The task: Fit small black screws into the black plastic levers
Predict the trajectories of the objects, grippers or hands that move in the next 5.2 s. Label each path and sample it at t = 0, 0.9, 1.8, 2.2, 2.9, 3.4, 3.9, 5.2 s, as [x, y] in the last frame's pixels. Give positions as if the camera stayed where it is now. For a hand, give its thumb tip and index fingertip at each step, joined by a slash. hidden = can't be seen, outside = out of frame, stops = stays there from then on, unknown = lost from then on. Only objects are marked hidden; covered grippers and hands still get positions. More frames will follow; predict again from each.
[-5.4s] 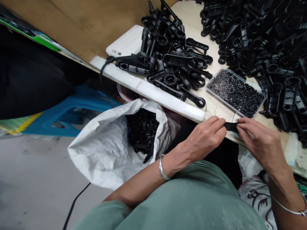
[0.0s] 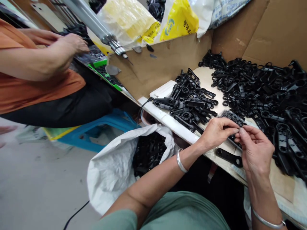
small black screw: [239, 130] [239, 126] [241, 132] [241, 133] [245, 133] [243, 130] [245, 131] [248, 151]
left hand: [238, 130]/[240, 129] [244, 127]/[238, 128] [239, 130]/[239, 134] [239, 131]/[238, 135] [245, 133]/[243, 139] [243, 131]/[242, 135] [241, 131]/[246, 131] [246, 155]/[249, 155]
right hand: [238, 129]/[243, 127] [239, 128]/[241, 126] [240, 136]/[240, 134] [241, 138]/[240, 134] [244, 134]/[247, 132] [243, 129]/[247, 128] [245, 131]/[249, 130] [246, 153]/[250, 149]

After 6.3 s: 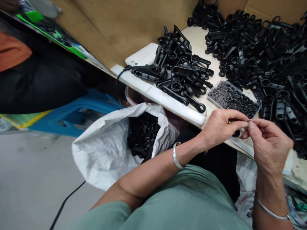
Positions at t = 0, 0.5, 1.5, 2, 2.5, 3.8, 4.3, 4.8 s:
black plastic lever: [234, 133] [233, 131] [230, 135] [229, 134] [229, 135] [229, 133] [229, 132] [241, 140]
small black screw: [249, 121] [247, 127] [238, 138] hidden hidden hidden hidden hidden
left hand: [248, 124]/[251, 124] [236, 128]/[240, 125] [226, 135]/[231, 133] [227, 135]/[230, 135] [228, 136]/[232, 135] [226, 135]/[230, 136] [229, 136]/[231, 134] [236, 146]/[238, 143]
right hand: [247, 122]/[248, 121] [247, 128]/[246, 127] [241, 140]/[239, 141] [237, 139]/[235, 139] [236, 136]/[237, 141] [236, 139]/[235, 144] [244, 140]/[253, 131] [241, 141]/[249, 132]

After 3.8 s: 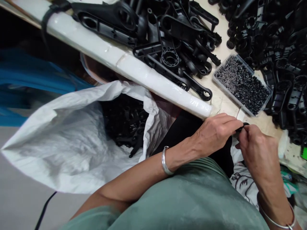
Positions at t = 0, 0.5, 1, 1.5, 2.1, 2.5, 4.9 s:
black plastic lever: [241, 128] [248, 130] [259, 137] [254, 133] [250, 132] [253, 129] hidden
left hand: [236, 129]/[240, 130] [242, 133]/[245, 130] [253, 146]/[256, 143] [243, 139]/[255, 138] [239, 139]/[249, 136] [245, 137]/[253, 132] [202, 95]/[205, 94]
right hand: [243, 131]/[240, 136] [255, 135]/[260, 122] [255, 137]/[260, 126] [265, 135]/[260, 125] [259, 133]/[253, 129] [263, 129]/[256, 127] unknown

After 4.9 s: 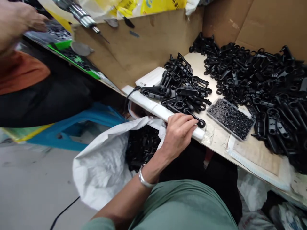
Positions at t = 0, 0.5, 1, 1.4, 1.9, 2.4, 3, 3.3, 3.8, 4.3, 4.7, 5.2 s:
black plastic lever: [194, 118] [195, 120] [229, 140] [233, 146] [233, 145] [235, 147] [235, 152] [236, 152] [234, 147] stops
left hand: [197, 124]/[200, 123] [190, 116]/[197, 115] [208, 138]/[211, 130] [221, 142]/[223, 142] [224, 143]/[225, 141] [227, 149]/[226, 153] [228, 150]/[231, 152] [227, 148]/[232, 153] [225, 145]/[229, 150] [222, 118]/[220, 125] [229, 116]/[225, 123] [230, 115]/[231, 119]

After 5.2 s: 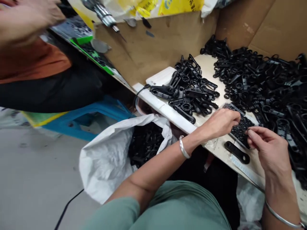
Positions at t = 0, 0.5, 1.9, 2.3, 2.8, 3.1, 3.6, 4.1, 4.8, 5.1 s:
black plastic lever: [237, 152] [237, 152] [237, 152] [237, 152] [237, 152] [242, 158] stops
small black screw: [247, 131] [247, 132] [249, 148] [251, 150] [261, 159] [252, 162] hidden hidden hidden hidden
left hand: [236, 121]/[237, 126] [246, 130]/[247, 133] [248, 150]/[251, 151] [251, 153]/[253, 153] [240, 153]/[244, 151] [232, 154]/[234, 157] [234, 156]/[236, 160] [235, 160]/[238, 164] [237, 161]/[236, 166] [238, 162]/[237, 165]
right hand: [248, 131]/[249, 130] [249, 133]/[251, 132] [249, 149]/[250, 146] [252, 152]/[252, 149] [261, 159]/[260, 158] [252, 165]/[252, 165] [247, 163]/[244, 162] [246, 160]/[246, 166] [247, 160]/[246, 165] [249, 163]/[246, 169]

